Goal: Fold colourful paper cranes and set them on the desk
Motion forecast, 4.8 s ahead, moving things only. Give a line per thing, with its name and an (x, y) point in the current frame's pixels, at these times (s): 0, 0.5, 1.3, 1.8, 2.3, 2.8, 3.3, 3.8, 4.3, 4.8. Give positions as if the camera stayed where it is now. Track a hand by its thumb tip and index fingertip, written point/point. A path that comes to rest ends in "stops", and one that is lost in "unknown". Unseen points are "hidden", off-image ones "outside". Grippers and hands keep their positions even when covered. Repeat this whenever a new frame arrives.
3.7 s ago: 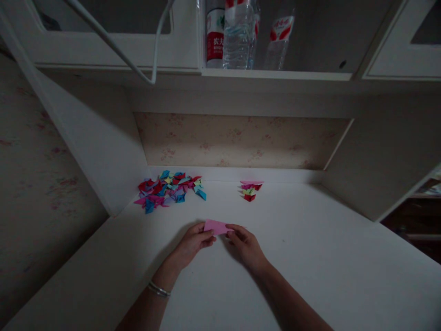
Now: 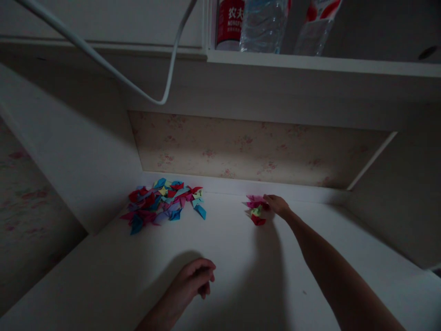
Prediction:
lavender paper crane: (172, 210) (172, 210) (172, 210) (172, 210) (172, 210) (172, 210) (174, 207) (173, 206) (226, 271) (232, 283)
left hand: (214, 269)/(215, 270) (215, 270)/(215, 270) (215, 273)/(216, 273) (214, 285)/(216, 281) (217, 292)/(218, 287) (203, 255)/(205, 256) (172, 213)/(165, 214) (167, 208)/(166, 211) (221, 270)/(217, 271) (233, 281)/(231, 287)
right hand: (264, 195)/(263, 199) (253, 193)/(256, 203) (282, 210)/(280, 225) (235, 311)/(243, 324) (221, 317)/outside (219, 317)/(223, 329) (218, 314)/(223, 327) (217, 311)/(225, 329) (247, 278)/(234, 273) (240, 284)/(232, 283)

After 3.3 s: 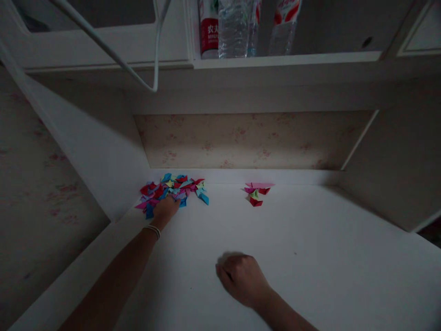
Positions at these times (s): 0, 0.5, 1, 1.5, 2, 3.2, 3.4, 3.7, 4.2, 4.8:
lavender paper crane: (180, 196) (179, 194) (225, 233) (231, 244) stops
left hand: (179, 200)/(173, 202) (174, 195)/(174, 198) (220, 230)/(218, 234) (230, 239)/(230, 247) (231, 244)/(231, 243) (231, 248)/(230, 252) (232, 247)/(229, 253) (232, 247)/(230, 250) stops
right hand: (221, 267)/(226, 277) (220, 264)/(228, 278) (242, 237)/(233, 238) (237, 242)/(231, 245) (239, 242)/(235, 247) (240, 245)/(235, 246) (240, 244)/(235, 248) (241, 244)/(236, 247) (240, 244)/(236, 247) (243, 239)/(239, 241)

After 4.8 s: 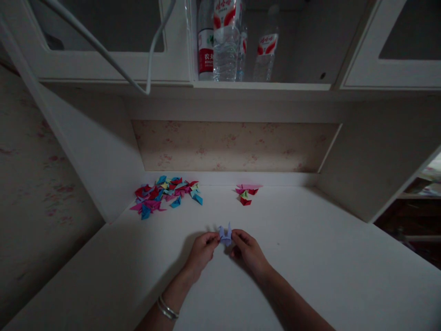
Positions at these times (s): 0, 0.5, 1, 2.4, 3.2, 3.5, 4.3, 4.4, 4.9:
lavender paper crane: (225, 236) (227, 235) (226, 233) (226, 234) (227, 234) (227, 234) (245, 213) (246, 211) (246, 209)
left hand: (224, 236)/(223, 240) (225, 235)/(224, 237) (223, 232)/(224, 236) (222, 233)/(223, 236) (222, 233)/(223, 237) (222, 232)/(223, 236) (241, 211)/(242, 213) (241, 209)/(243, 212) (242, 207)/(243, 212)
right hand: (234, 231)/(231, 234) (257, 196)/(254, 199) (255, 195)/(247, 192) (244, 197)/(246, 194) (244, 203)/(239, 199) (245, 201)/(241, 199) (260, 232)/(256, 236) (260, 234)/(256, 238) (260, 238)/(255, 242)

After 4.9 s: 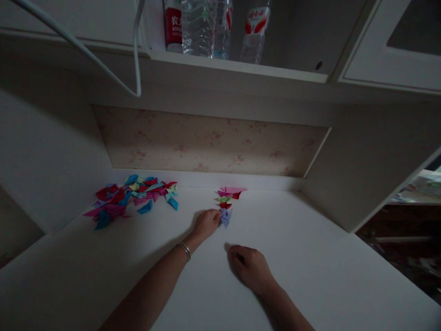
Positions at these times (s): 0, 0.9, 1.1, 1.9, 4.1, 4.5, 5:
left hand: (220, 215)/(221, 220) (223, 220)/(222, 223) (223, 219)/(223, 223) (225, 217)/(225, 221) (162, 240)/(166, 242) (161, 243)/(162, 245) (163, 242)/(168, 241)

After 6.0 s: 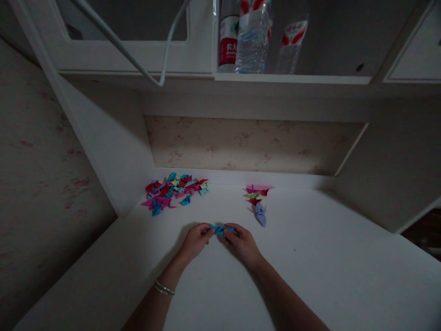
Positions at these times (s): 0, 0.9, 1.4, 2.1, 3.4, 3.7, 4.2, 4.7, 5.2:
blue paper crane: (219, 230) (219, 229) (220, 228) (221, 231) hidden (273, 194) stops
right hand: (225, 230)/(223, 227) (227, 228)/(226, 236) (230, 225)/(227, 230) (230, 226)/(229, 230) unknown

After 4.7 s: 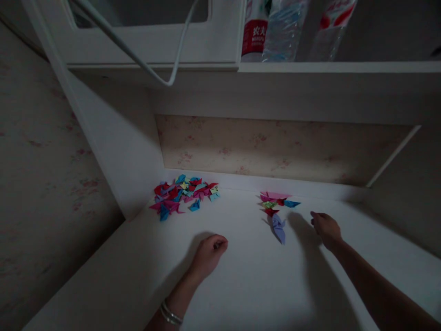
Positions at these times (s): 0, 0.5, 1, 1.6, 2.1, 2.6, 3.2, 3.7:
light turquoise paper triangle: hidden hidden hidden hidden hidden (205, 199) (288, 254) (286, 280)
left hand: (226, 243)/(229, 245) (227, 246)/(228, 246) (219, 233)/(218, 230) (201, 189)/(200, 192) unknown

